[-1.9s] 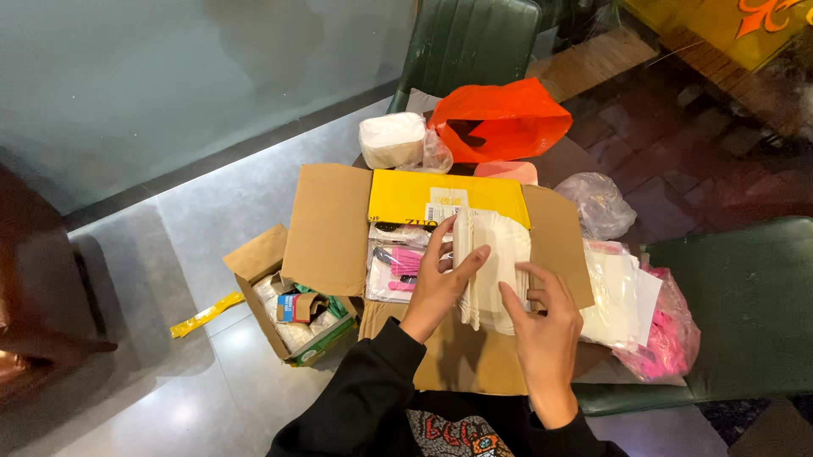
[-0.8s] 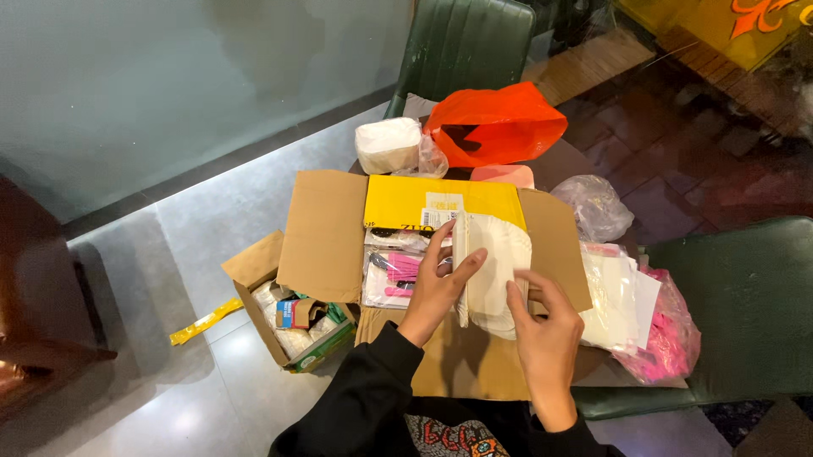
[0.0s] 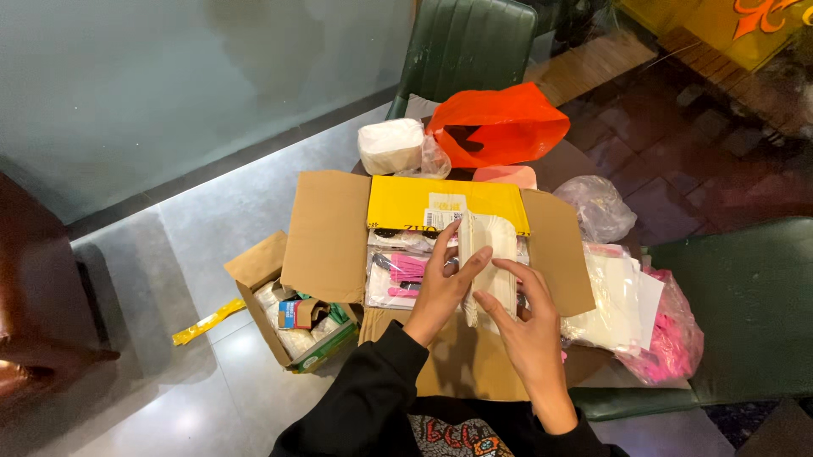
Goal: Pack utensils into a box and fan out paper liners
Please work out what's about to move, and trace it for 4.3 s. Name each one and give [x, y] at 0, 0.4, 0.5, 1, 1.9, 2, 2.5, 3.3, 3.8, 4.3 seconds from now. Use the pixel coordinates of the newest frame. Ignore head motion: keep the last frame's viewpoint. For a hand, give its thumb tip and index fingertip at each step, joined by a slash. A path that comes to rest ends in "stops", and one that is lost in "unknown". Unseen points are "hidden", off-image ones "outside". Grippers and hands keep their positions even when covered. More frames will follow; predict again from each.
right hand: [479, 293]/[492, 265] [478, 293]/[494, 262] [477, 292]/[493, 261] [504, 293]/[504, 268] [485, 286]/[503, 252] [484, 287]/[503, 252] [485, 286]/[500, 253] [491, 289]/[500, 262] [485, 290]/[500, 260] [493, 287]/[509, 257]

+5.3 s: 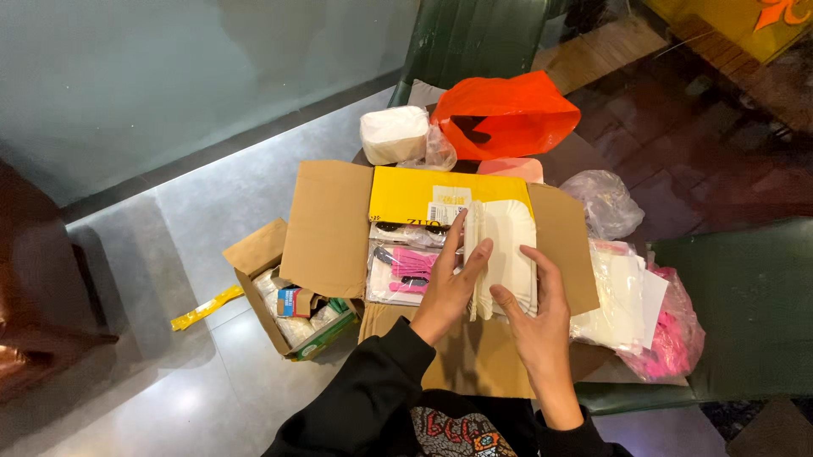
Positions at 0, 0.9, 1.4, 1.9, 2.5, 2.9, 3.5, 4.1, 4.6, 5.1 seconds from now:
stack of white rectangular paper plates: [507, 256] [509, 256] [512, 257] [516, 262] [504, 267] [512, 267] [500, 268] [514, 272] [504, 267] [515, 272]
left hand: [486, 243]/[467, 207] [482, 240]/[465, 209] [483, 239]/[464, 209] [490, 242]/[470, 208] [490, 247]/[473, 212] [497, 245]/[477, 211] [488, 246]/[470, 212] [501, 251]/[477, 213] [499, 248]/[478, 211] [509, 259]/[480, 213]
right hand: [496, 286]/[522, 250] [494, 292]/[526, 251] [499, 292]/[529, 252] [518, 284]/[539, 255] [507, 286]/[508, 256] [504, 282]/[523, 245] [486, 288]/[503, 248] [518, 281]/[522, 275] [491, 287]/[505, 252] [520, 283]/[533, 264]

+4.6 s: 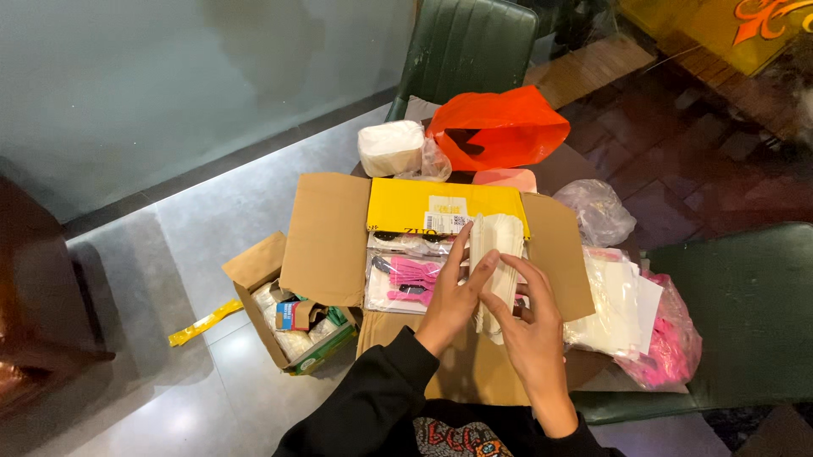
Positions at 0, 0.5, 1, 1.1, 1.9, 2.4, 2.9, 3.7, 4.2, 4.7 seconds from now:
stack of white rectangular paper plates: [499, 274] [511, 279] [492, 277] [474, 274] [462, 287] stops
stack of white rectangular paper plates: hidden hidden [390, 256] [390, 259] [583, 198] [520, 181] stops
small translucent plastic bag: hidden hidden hidden hidden hidden hidden [608, 305] [656, 283] [534, 283] [497, 311]
left hand: [493, 254]/[473, 219] [503, 265]/[474, 222] [373, 234]/[383, 222] [377, 237]/[380, 222] [489, 251]/[471, 228] [538, 205]/[538, 200] [583, 273]/[587, 264] [599, 297]/[590, 294] [490, 274]/[490, 265] [484, 299]/[478, 283]
right hand: [487, 293]/[500, 259] [515, 289]/[527, 270] [504, 301]/[485, 281] [481, 307]/[465, 288] [607, 206]/[606, 192] [564, 177]/[559, 169] [625, 301]/[638, 296] [689, 287]/[691, 285] [553, 272]/[559, 264] [520, 282]/[546, 249]

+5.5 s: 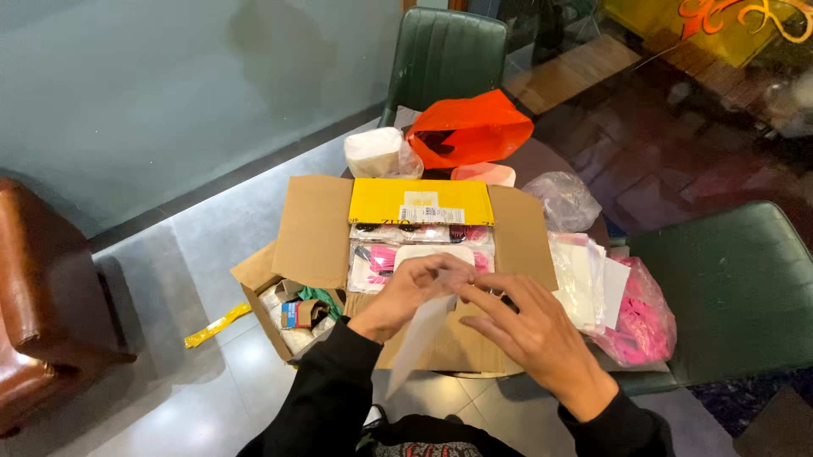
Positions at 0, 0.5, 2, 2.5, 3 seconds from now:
small translucent plastic bag: [426, 328] [450, 322] [456, 264] [456, 269] [472, 270]
left hand: [465, 289]/[472, 278] [454, 284]/[468, 269] [489, 328]/[475, 314] [476, 325]/[469, 322] [487, 336]/[477, 346]
right hand: [466, 319]/[461, 286] [479, 302]/[479, 295] [502, 325]/[504, 334] [477, 320]/[480, 307] [471, 332]/[477, 323]

